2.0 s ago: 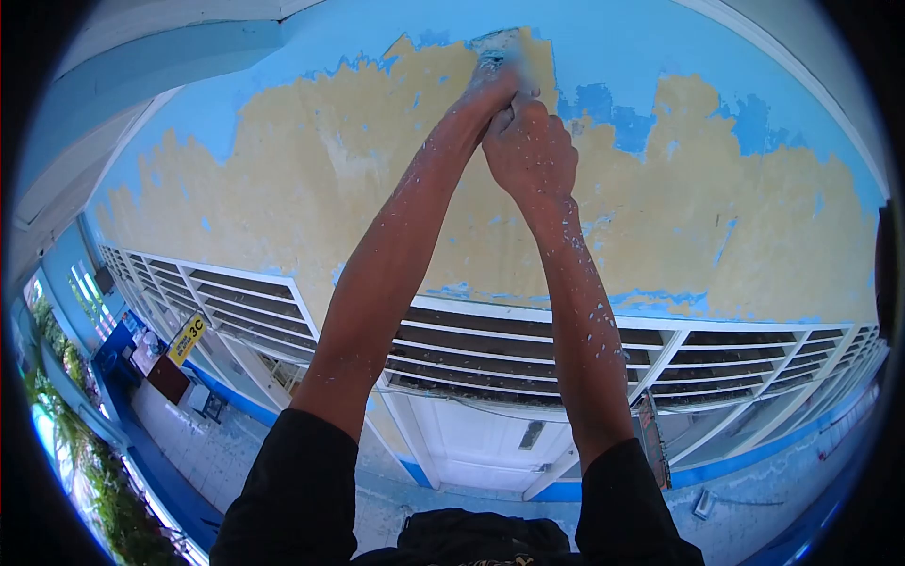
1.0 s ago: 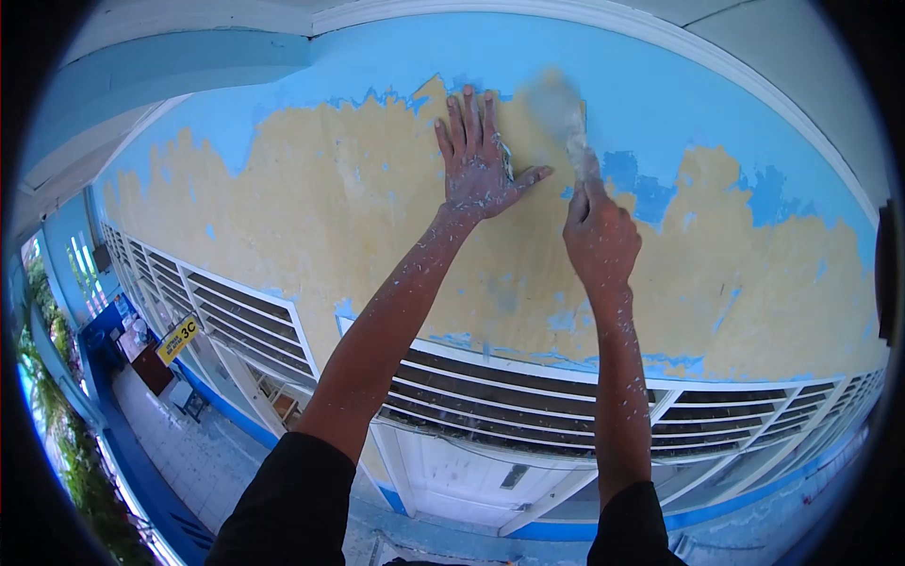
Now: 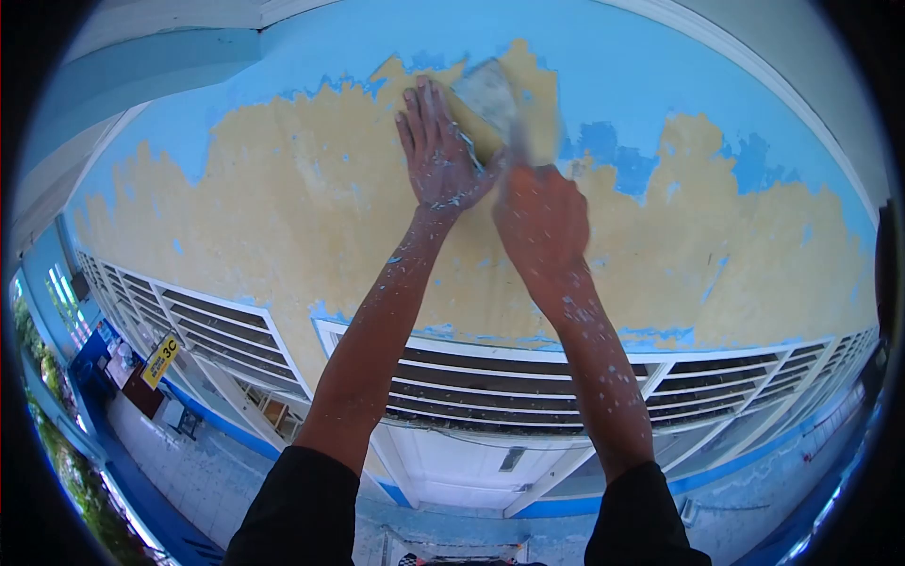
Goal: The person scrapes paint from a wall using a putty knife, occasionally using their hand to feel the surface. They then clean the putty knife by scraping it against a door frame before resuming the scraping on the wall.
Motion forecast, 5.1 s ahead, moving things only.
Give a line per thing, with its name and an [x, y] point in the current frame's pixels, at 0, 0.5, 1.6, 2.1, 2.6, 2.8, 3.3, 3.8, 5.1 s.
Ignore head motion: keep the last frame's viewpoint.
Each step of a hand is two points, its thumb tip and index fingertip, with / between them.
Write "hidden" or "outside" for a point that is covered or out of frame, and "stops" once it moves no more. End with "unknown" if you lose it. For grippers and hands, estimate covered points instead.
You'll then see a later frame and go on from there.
metal putty knife: [506, 120] [617, 243] [653, 260] [673, 217] [672, 222] [670, 219] [684, 194] [673, 212] [684, 157]
left hand: [491, 140]/[433, 87] [510, 143]/[488, 85] [547, 165]/[542, 91] unknown
right hand: [512, 173]/[519, 128] [612, 292]/[624, 256] [651, 298]/[654, 285] [665, 268]/[672, 251] [668, 268]/[672, 258] [667, 264]/[672, 247] [682, 248]/[686, 229] [676, 247]/[681, 223] [681, 203]/[686, 197]

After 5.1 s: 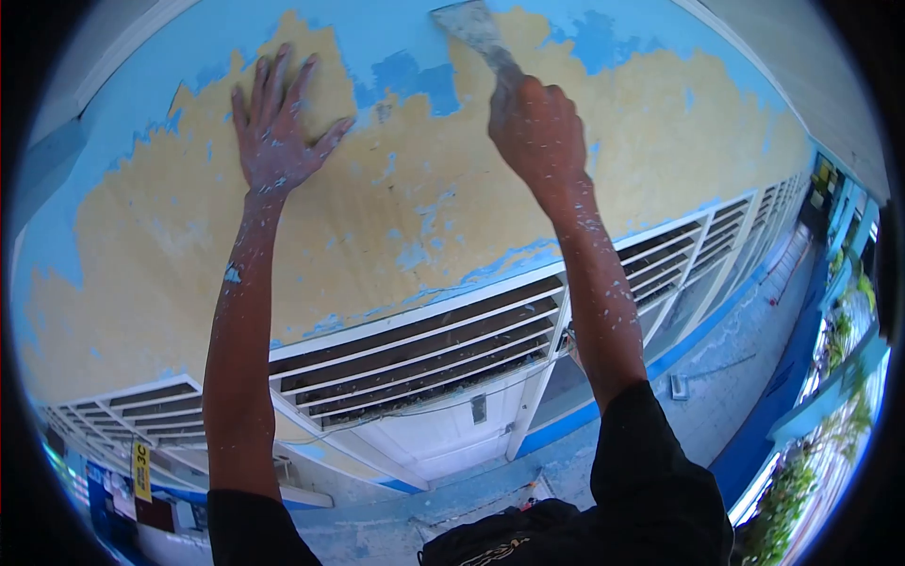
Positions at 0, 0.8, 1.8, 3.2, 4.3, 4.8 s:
metal putty knife: [492, 50] [487, 161] [477, 142] [482, 158] [500, 125] [493, 103]
right hand: [503, 98]/[510, 90] [501, 210]/[506, 193] [496, 202]/[497, 187] [501, 203]/[500, 171] [519, 172]/[520, 151] [515, 150]/[513, 120]

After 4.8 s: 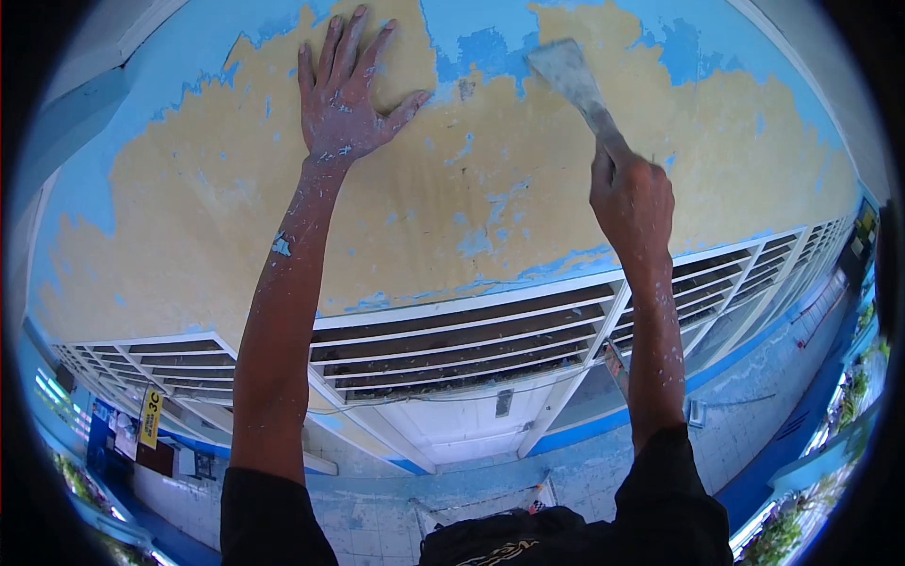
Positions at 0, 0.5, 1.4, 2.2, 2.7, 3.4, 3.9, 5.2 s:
metal putty knife: [585, 99] [589, 105] [584, 53] [573, 52] [566, 61] [569, 129] [560, 157] [540, 90]
right hand: [603, 152]/[603, 121] [606, 146]/[603, 114] [607, 105]/[602, 83] [592, 94]/[590, 71] [580, 105]/[580, 70] [589, 188]/[593, 177] [566, 203]/[573, 188] [558, 156]/[555, 137]

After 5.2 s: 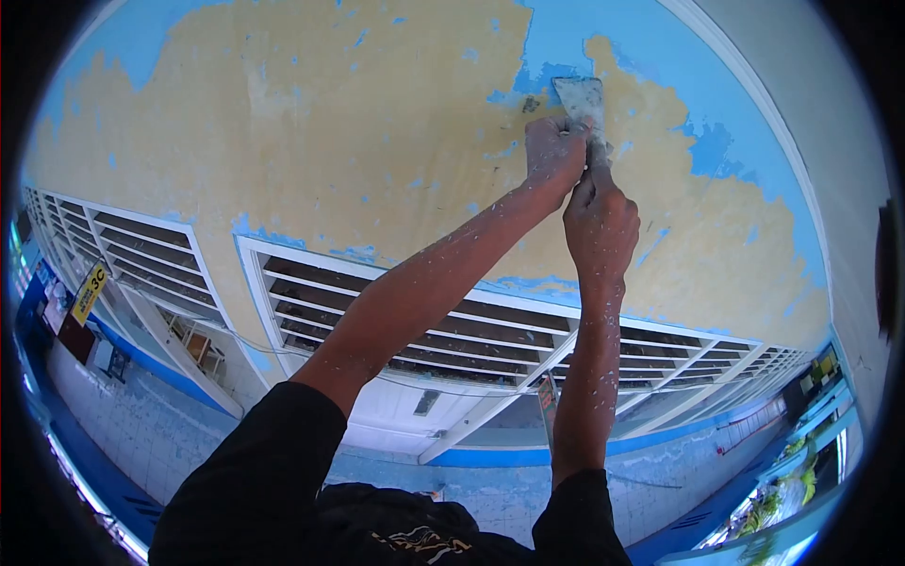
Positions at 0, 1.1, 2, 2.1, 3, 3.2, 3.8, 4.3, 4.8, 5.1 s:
metal putty knife: [591, 133] [601, 106] [588, 92] [598, 74] [608, 105] [617, 84] [611, 117] [621, 97] [612, 100] [617, 85]
left hand: [584, 126]/[589, 147] [596, 101]/[599, 119] [590, 79]/[589, 94] [595, 65]/[594, 80] [515, 84]/[504, 28] [517, 85]/[508, 29] unknown
right hand: [586, 188]/[588, 173] [604, 156]/[605, 124] [588, 133]/[591, 118] [594, 118]/[598, 101] [608, 143]/[612, 134] [613, 125]/[616, 113] [608, 153]/[612, 151] [611, 141]/[613, 137] [603, 145]/[614, 137] [601, 124]/[610, 117]

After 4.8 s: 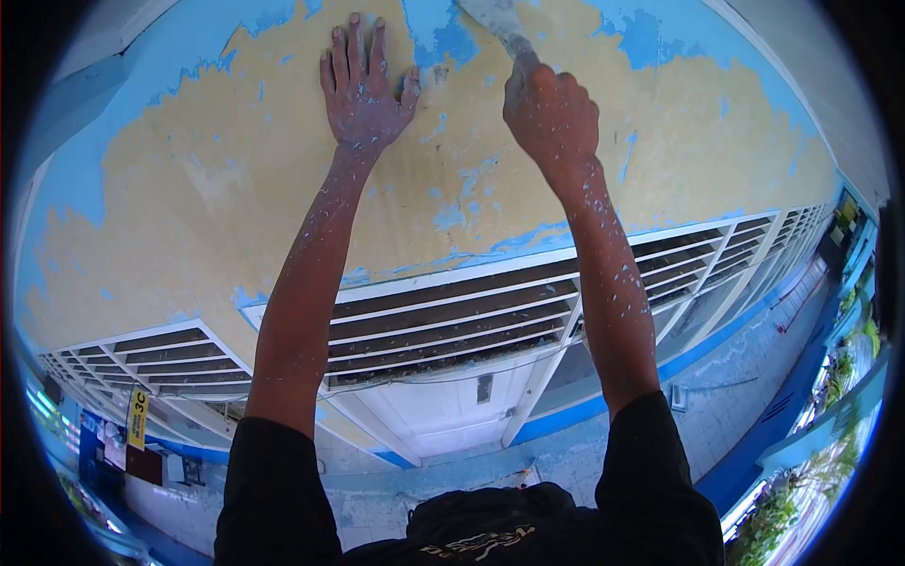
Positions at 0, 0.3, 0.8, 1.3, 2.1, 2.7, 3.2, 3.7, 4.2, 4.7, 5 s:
metal putty knife: [509, 33] [508, 17] [547, 42] [532, 31] [520, 62] [501, 73] [479, 102] [461, 114] [454, 94] [457, 109] [462, 103]
right hand: [519, 79]/[529, 67] [509, 60]/[516, 50] [550, 84]/[558, 73] [537, 66]/[545, 63] [536, 104]/[533, 74] [520, 123]/[522, 109] [499, 152]/[501, 139] [481, 161]/[489, 157] [480, 148]/[476, 121] [479, 152]/[482, 140] [480, 155]/[483, 117]

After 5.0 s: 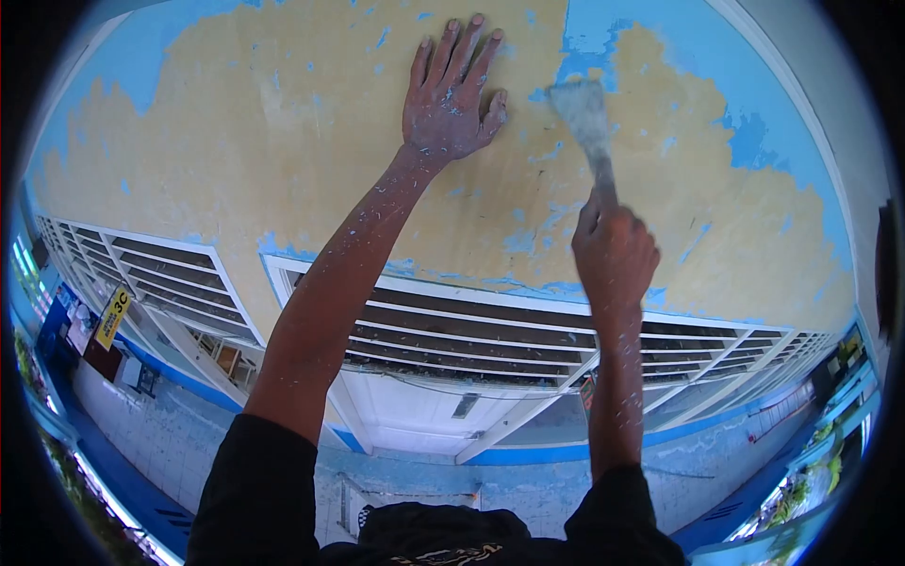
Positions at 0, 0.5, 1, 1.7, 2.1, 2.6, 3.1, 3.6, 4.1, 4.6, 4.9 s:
metal putty knife: [594, 143] [552, 155] [553, 152] [590, 124] [612, 137] [591, 126] [586, 138] [586, 133] [636, 143] [646, 119] [643, 125]
left hand: [501, 93]/[500, 34] [541, 130]/[527, 133] [544, 124]/[538, 137] [584, 95]/[574, 106] [604, 99]/[596, 115] [580, 101]/[574, 119] [575, 106]/[568, 118] [580, 95]/[572, 111] [536, 96]/[536, 34] stops
right hand: [592, 201]/[608, 166] [531, 229]/[555, 186] [539, 221]/[550, 202] [574, 184]/[587, 173] [597, 190]/[603, 195] [580, 195]/[591, 169] [576, 201]/[585, 194] [577, 189]/[584, 188] [637, 201]/[641, 186] [653, 187]/[659, 181] [651, 187]/[655, 173]

